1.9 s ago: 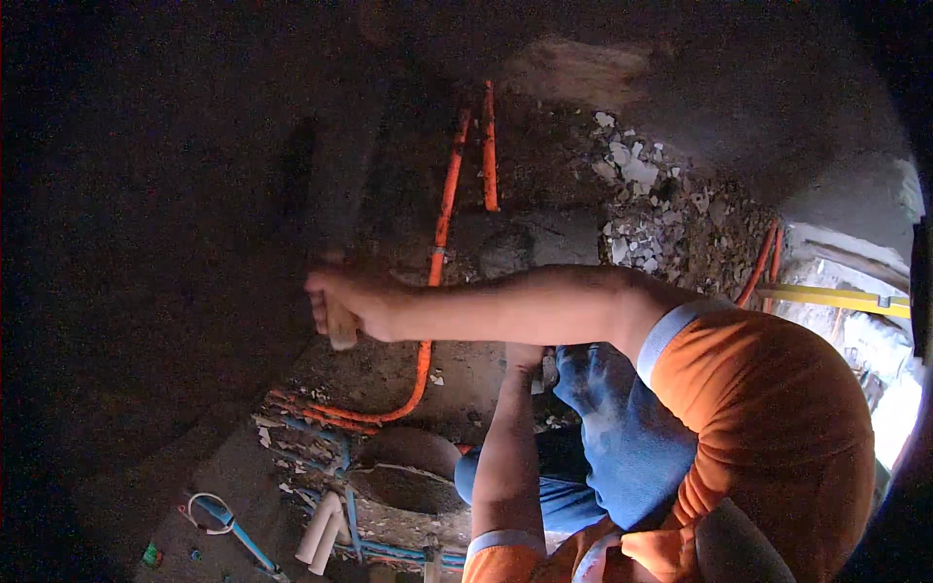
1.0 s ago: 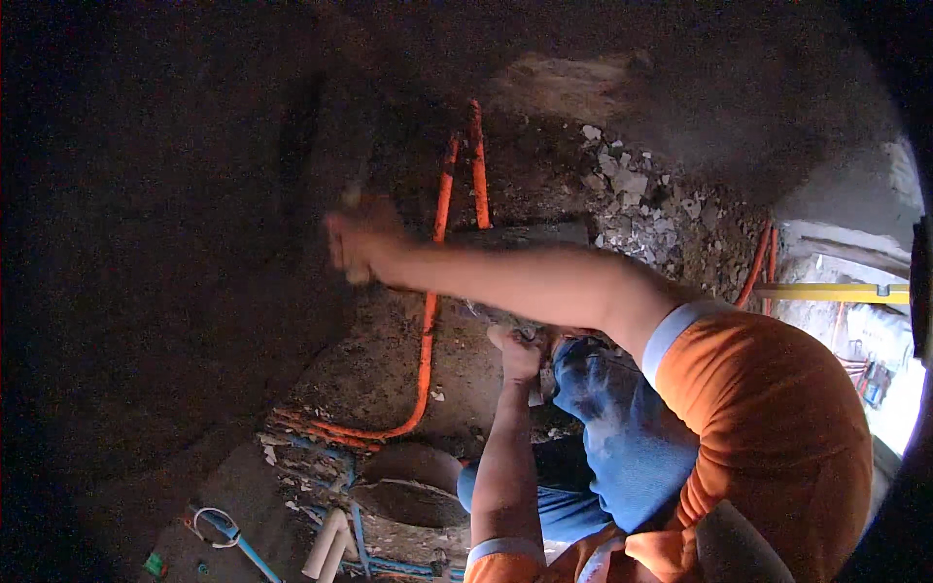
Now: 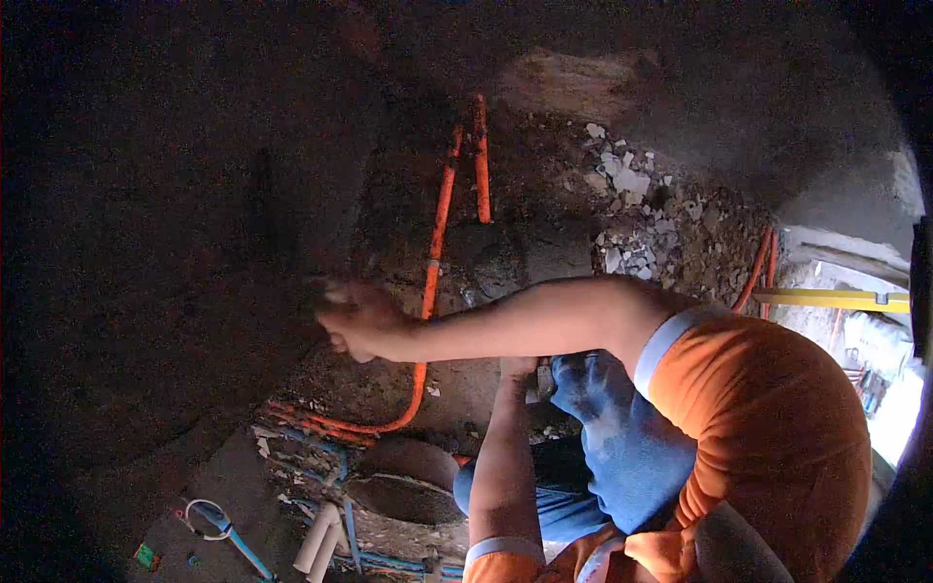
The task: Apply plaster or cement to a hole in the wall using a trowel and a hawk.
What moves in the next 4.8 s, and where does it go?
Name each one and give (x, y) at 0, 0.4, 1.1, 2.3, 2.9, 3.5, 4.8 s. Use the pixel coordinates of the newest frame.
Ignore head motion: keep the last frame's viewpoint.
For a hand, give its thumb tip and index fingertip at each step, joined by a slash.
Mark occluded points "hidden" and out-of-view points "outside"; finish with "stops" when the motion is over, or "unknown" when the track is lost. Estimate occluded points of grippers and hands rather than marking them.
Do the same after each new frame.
wooden-handled trowel: (329, 286) (366, 173) (540, 247) (421, 529) (402, 500) (412, 541) hidden
flat plastering hawk: (520, 262) (509, 288) (506, 294) (456, 524) (472, 572) outside (861, 459)
black mortar bucket: (405, 482) (405, 482) (405, 482) (405, 482) (405, 482) (418, 524) outside
left hand: (542, 334)/(530, 318) (541, 334)/(513, 313) (515, 353)/(507, 343) (502, 548)/(502, 545) (517, 577)/(521, 576) outside (857, 463)/(861, 464)
right hand: (323, 299)/(330, 306) (359, 187)/(358, 192) (520, 262)/(530, 265) (417, 527)/(418, 501) (395, 504)/(390, 493) (386, 553)/(374, 542) unknown

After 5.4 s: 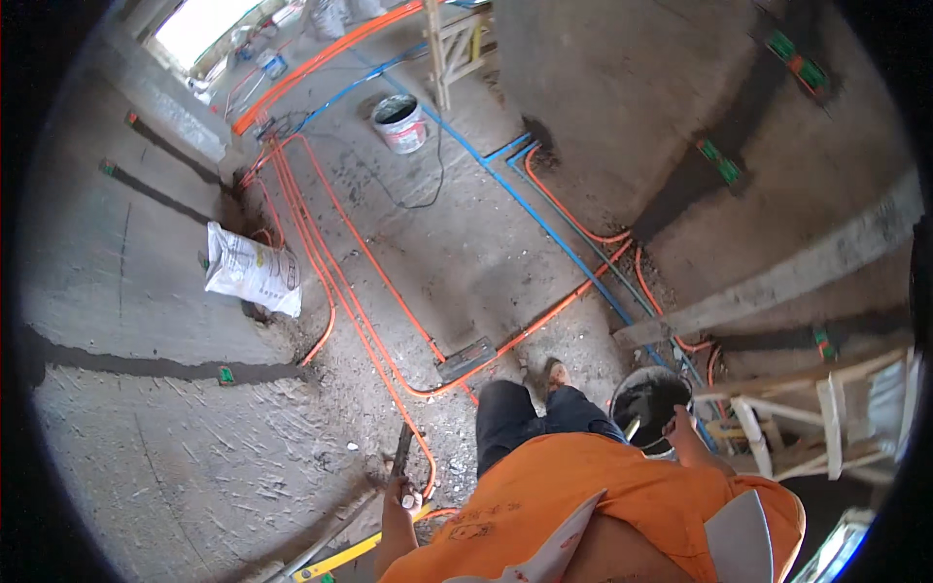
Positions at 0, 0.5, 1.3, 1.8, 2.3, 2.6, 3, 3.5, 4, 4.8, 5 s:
wooden-handled trowel: (634, 424) (588, 265) (442, 132) (393, 76) (392, 73) (392, 71) (400, 48) hidden hidden hidden (607, 19)
flat plastering hawk: (402, 450) (349, 334) (270, 216) (256, 129) (303, 58) (324, 41) (378, 8) outside outside outside outside
black mortar bucket: (650, 408) (591, 238) (437, 109) (390, 60) (385, 74) (396, 58) (406, 38) (431, 26) (493, 5) (589, 12) (618, 16)
left hand: (406, 478)/(404, 482) (351, 304)/(355, 307) (280, 226)/(280, 228) (262, 113)/(262, 115) (291, 68)/(289, 67) (316, 43)/(312, 43) (370, 11)/(367, 10) outside outside outside outside
right hand: (677, 408)/(677, 419) (622, 225)/(627, 234) (460, 92)/(461, 95) (408, 60)/(406, 60) (400, 78)/(393, 77) (401, 67)/(396, 66) (407, 48)/(403, 46) (421, 35)/(419, 33) (482, 10)/(478, 8) (579, 16)/(576, 12) (612, 20)/(606, 17)

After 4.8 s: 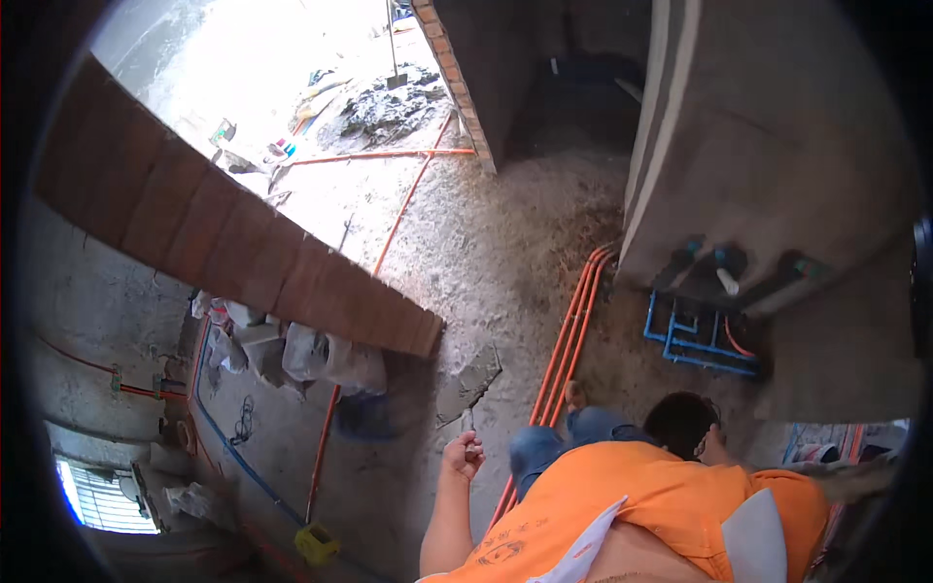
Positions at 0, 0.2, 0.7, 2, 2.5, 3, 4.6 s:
wooden-handled trowel: hidden (655, 392) hidden (427, 148) (411, 131) (407, 121) hidden
flat plastering hawk: (468, 385) (454, 339) (411, 213) (315, 200) (340, 146) (379, 136) (331, 34)
black mortar bucket: (681, 424) (657, 352) (561, 249) (388, 101) (374, 74) (377, 62) (331, 33)
left hand: (471, 434)/(471, 436) (454, 374)/(455, 377) (401, 222)/(394, 226) (308, 189)/(305, 190) (324, 138)/(323, 140) (358, 123)/(358, 128) (333, 11)/(339, 7)
right hand: (713, 424)/(706, 436) (710, 363)/(703, 379) (654, 284)/(645, 294) (457, 116)/(452, 124) (422, 122)/(421, 125) (410, 119)/(413, 122) (351, 162)/(352, 165)

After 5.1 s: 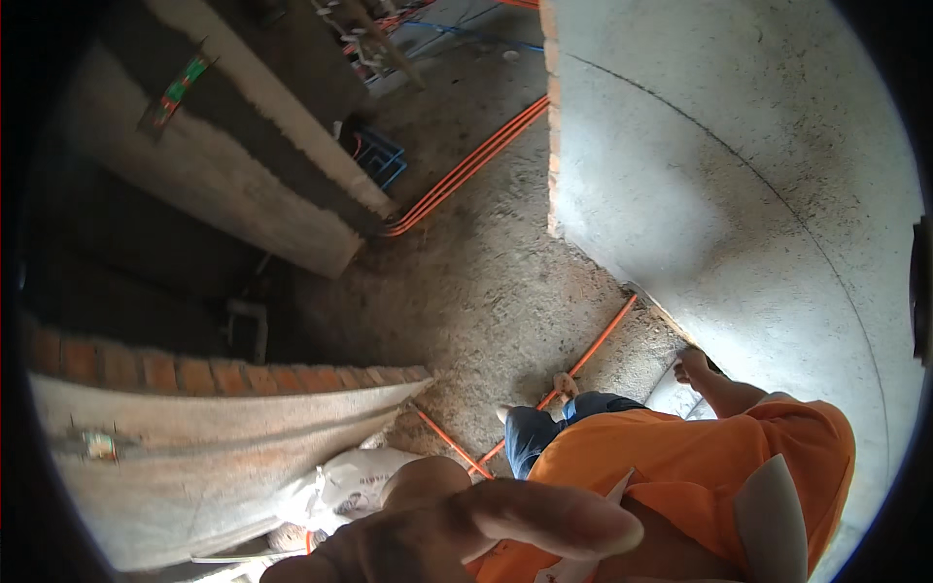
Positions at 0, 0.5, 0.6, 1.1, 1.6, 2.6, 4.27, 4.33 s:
left hand: outside/(273, 565) (389, 305)/(387, 298) (412, 337)/(407, 333) (386, 254)/(394, 262) (405, 188)/(409, 196) (458, 81)/(458, 85) (485, 1)/(495, 1) outside
right hand: (682, 354)/(680, 363) (630, 324)/(633, 332) (613, 310)/(617, 317) (591, 273)/(583, 276) (522, 158)/(524, 170) (567, 106)/(566, 108) outside outside/(498, 5)

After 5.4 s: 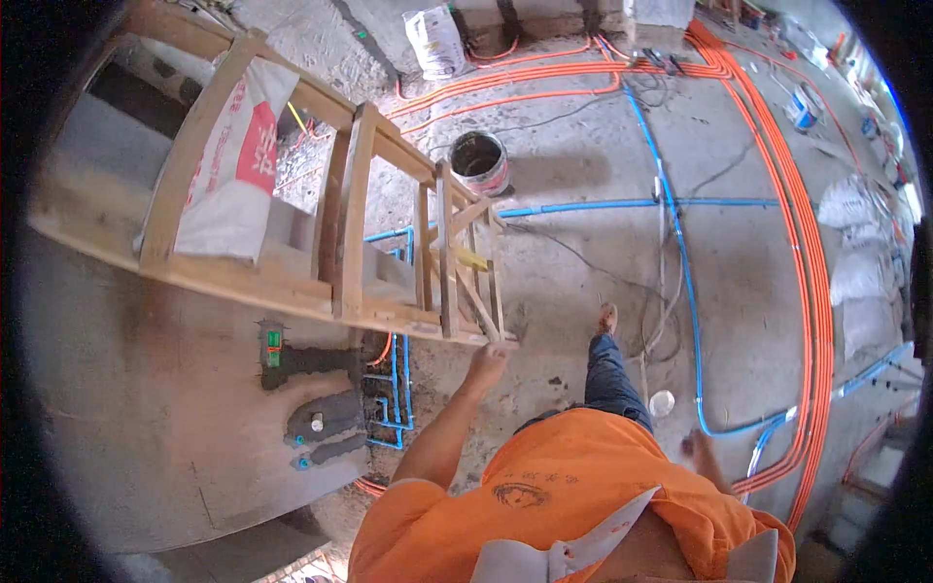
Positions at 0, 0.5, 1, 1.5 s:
left hand: (504, 354)/(504, 351) (482, 332)/(491, 340) (483, 237)/(492, 238) (473, 158)/(476, 167)
right hand: (694, 430)/(694, 435) (750, 213)/(751, 228) (663, 135)/(662, 138) (645, 87)/(649, 90)

